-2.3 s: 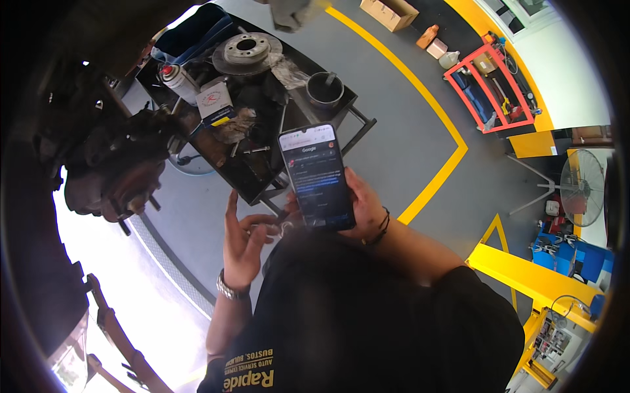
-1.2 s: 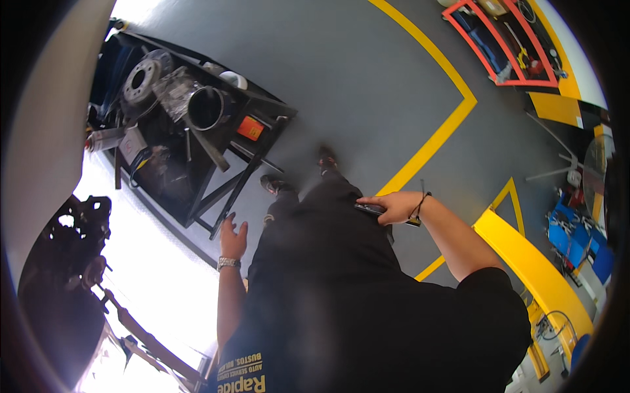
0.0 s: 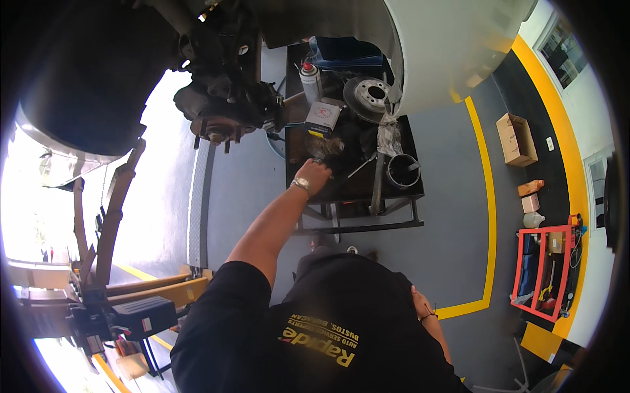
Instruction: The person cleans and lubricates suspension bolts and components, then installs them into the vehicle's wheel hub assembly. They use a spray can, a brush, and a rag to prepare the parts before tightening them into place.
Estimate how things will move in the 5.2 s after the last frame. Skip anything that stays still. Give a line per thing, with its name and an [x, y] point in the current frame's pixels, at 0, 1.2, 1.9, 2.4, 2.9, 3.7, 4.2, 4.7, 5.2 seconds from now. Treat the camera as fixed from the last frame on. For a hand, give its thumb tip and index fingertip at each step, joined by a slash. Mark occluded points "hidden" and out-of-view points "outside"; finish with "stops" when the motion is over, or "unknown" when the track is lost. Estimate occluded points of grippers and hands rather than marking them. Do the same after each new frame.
stepped silver bolt with dark tip: hidden [389, 185] [396, 226] [362, 239] [323, 238] [283, 207] [265, 213] [265, 211] [263, 200]
smooth silver bolt: hidden hidden hidden hidden hidden hidden hidden [306, 81] [344, 172]
left hand: [323, 177]/[325, 176] [381, 179]/[395, 171] [396, 238]/[395, 217] [359, 244]/[360, 228] [330, 262]/[332, 243] [285, 227]/[282, 217] [273, 227]/[272, 221] [274, 225]/[275, 216] [276, 214]/[271, 199]
right hand: [414, 284]/[406, 290] [407, 282]/[406, 284] [414, 277]/[414, 277] [409, 267]/[412, 269] [398, 248]/[396, 245] [327, 121]/[318, 124] [296, 87]/[288, 89] [311, 75]/[303, 71] [346, 165]/[345, 152]

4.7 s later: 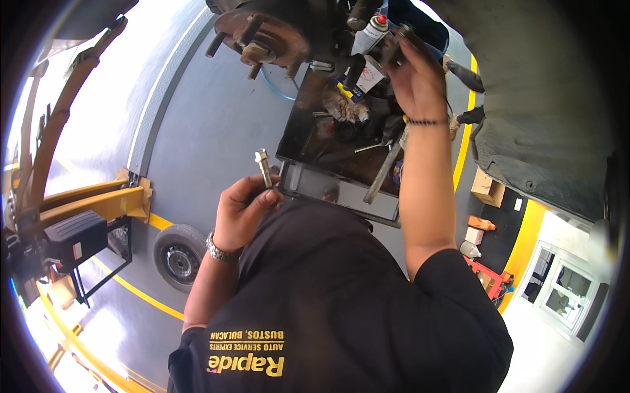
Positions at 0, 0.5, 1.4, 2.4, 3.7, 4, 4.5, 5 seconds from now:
stepped silver bolt with dark tip: [265, 170] [266, 154] [323, 181] [350, 181] hidden hidden hidden hidden
smooth silver bolt: [396, 44] [374, 160] [356, 183] [379, 172] hidden hidden hidden hidden
left hand: [273, 194]/[274, 179] [278, 179]/[276, 155] [317, 219]/[329, 187] [334, 210]/[333, 187] [287, 180]/[289, 171] [285, 172]/[287, 163] [260, 122]/[254, 97] [282, 7]/outside
right hand: [409, 44]/[400, 32] [381, 156]/[384, 139] [367, 167]/[361, 139] [346, 177]/[354, 166] [370, 31]/[374, 28] [367, 34]/[370, 26] [362, 42]/[370, 31] [370, 57]/[373, 27]

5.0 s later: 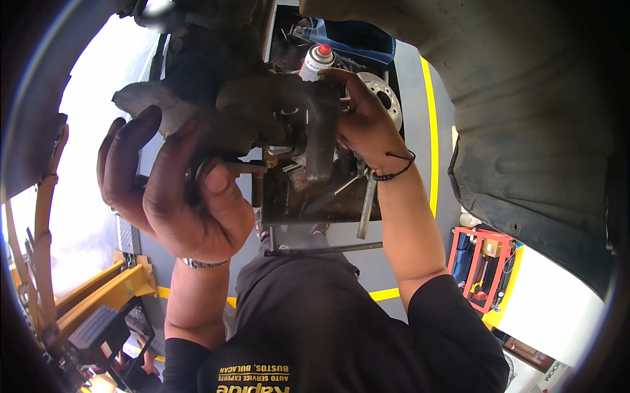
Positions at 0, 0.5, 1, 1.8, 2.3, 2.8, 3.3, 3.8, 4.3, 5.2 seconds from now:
stepped silver bolt with dark tip: hidden hidden hidden [390, 140] [316, 226] [275, 215] [250, 235] [258, 224] [259, 231] [262, 234]
smooth silver bolt: hidden hidden hidden [402, 168] [337, 232] [290, 220] [280, 223] [271, 226] [271, 231] [271, 233]
spray can with red nozzle: [316, 64] [316, 64] [316, 64] [316, 64] [316, 64] [316, 64] [340, 59] [331, 121] [335, 127] [335, 135]
left hand: [215, 169]/[174, 119] [212, 153]/[183, 121] [217, 149]/[189, 119] [241, 177]/[197, 156] [316, 249]/[316, 242] [282, 233]/[287, 234] [262, 251]/[267, 250] [266, 241]/[271, 239] [267, 247]/[272, 245] [268, 247]/[273, 244]
right hand: [325, 116]/[319, 75] [320, 112]/[320, 80] [315, 88]/[310, 90] [420, 93]/[410, 91] [324, 225]/[329, 212] [316, 118]/[327, 112] [339, 53]/[359, 28] [324, 154]/[305, 115] [325, 160]/[305, 125] [328, 162]/[306, 129]

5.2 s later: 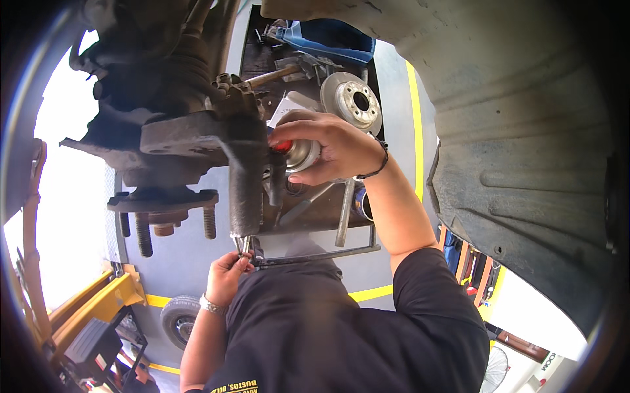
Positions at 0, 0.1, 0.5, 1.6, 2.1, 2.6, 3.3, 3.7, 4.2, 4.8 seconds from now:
stepped silver bolt with dark tip: [238, 246] [237, 242] [237, 244] [231, 246] [242, 236] [249, 237] [240, 242] [244, 240] [247, 237] [244, 241]
smooth silver bolt: [247, 245] [247, 242] [246, 245] [241, 248] [251, 238] [275, 243] [286, 110] [297, 93] hidden hidden
spray can with red nozzle: [296, 151] [298, 152] [297, 151] [275, 74] [269, 95] stops
left hand: [244, 259]/[250, 256] [244, 259]/[250, 255] [244, 260]/[251, 257] [239, 263]/[244, 259] [249, 255]/[254, 249] [257, 259]/[272, 255] [254, 259]/[268, 257] [255, 260]/[267, 256] [256, 258]/[268, 254] [255, 261]/[266, 259]
right hand: [295, 177]/[268, 143] [296, 176]/[269, 142] [297, 174]/[272, 140] [258, 87]/[274, 54] [288, 159]/[270, 142] [293, 171]/[295, 155] [293, 80]/[301, 77] [275, 96]/[279, 91] [279, 110]/[278, 109] [272, 113]/[275, 109]

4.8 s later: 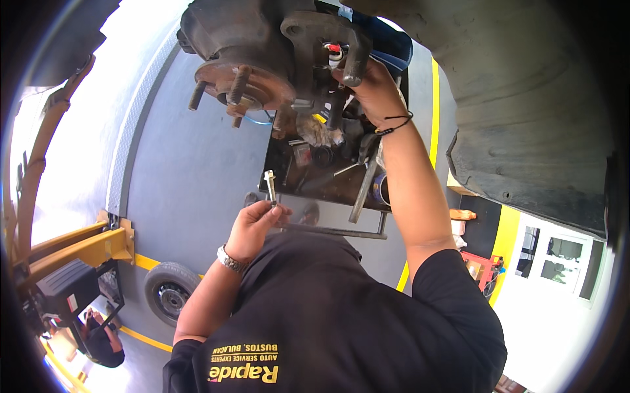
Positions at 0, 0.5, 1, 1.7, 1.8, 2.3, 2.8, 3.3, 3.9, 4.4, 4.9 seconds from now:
stepped silver bolt with dark tip: [271, 188] [271, 191] [270, 201] [290, 209] [288, 209] [288, 192] [283, 184] [281, 194] [269, 189] [267, 188] [271, 194]
smooth silver bolt: hidden hidden [340, 66] [338, 66] [349, 64] [358, 77] hidden hidden hidden hidden hidden
left hand: [277, 208]/[287, 210] [278, 211]/[288, 212] [277, 220]/[287, 222] [293, 227]/[300, 230] [293, 227]/[299, 230] [288, 212]/[295, 210] [281, 205]/[288, 200] [275, 214]/[283, 211] [261, 208]/[270, 205] [258, 207]/[267, 205] [261, 213]/[271, 211]
right hand: [335, 72]/[336, 72] [340, 73]/[337, 73] [328, 69]/[337, 69] [349, 37]/[343, 49] [361, 39]/[353, 49] [376, 59]/[362, 64] [338, 62]/[339, 56] [339, 83]/[341, 82] [347, 73]/[344, 70] [344, 73]/[346, 69] [352, 64]/[346, 61]

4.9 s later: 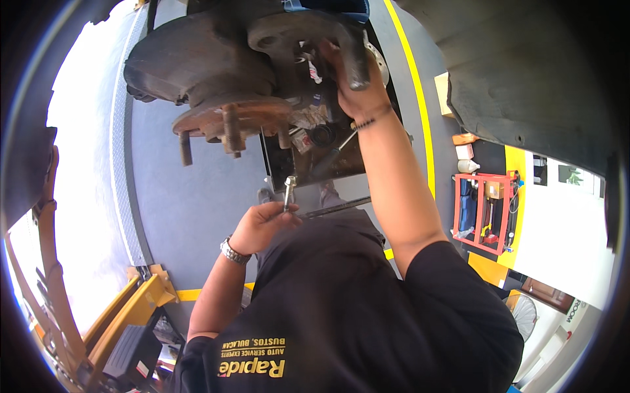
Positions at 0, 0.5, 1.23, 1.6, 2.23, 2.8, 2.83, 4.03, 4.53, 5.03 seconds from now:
stepped silver bolt with dark tip: [288, 194] [280, 196] [290, 218] [306, 202] [330, 194] [304, 196] [303, 195] [303, 179] [286, 194] [338, 180]
dirty rag: [311, 117] [311, 117] [311, 117] [311, 117] [311, 117] [302, 121] [304, 119] [311, 117] [323, 121] [328, 148]
left hand: [286, 216]/[295, 210] [287, 212]/[290, 201] [305, 226]/[304, 218] [324, 209]/[306, 191] [333, 198]/[323, 180] [293, 194]/[289, 188] [293, 193]/[288, 187] [298, 178]/[293, 178] [287, 190]/[280, 190] [342, 185]/[338, 172]
right hand: [324, 43]/[315, 41] [330, 85]/[332, 83] [316, 113]/[314, 106] [324, 129]/[328, 123] [330, 124]/[328, 118] [310, 117]/[308, 113] [313, 115]/[312, 111] [303, 69]/[305, 60] [319, 115]/[318, 95] [352, 182]/[350, 190]

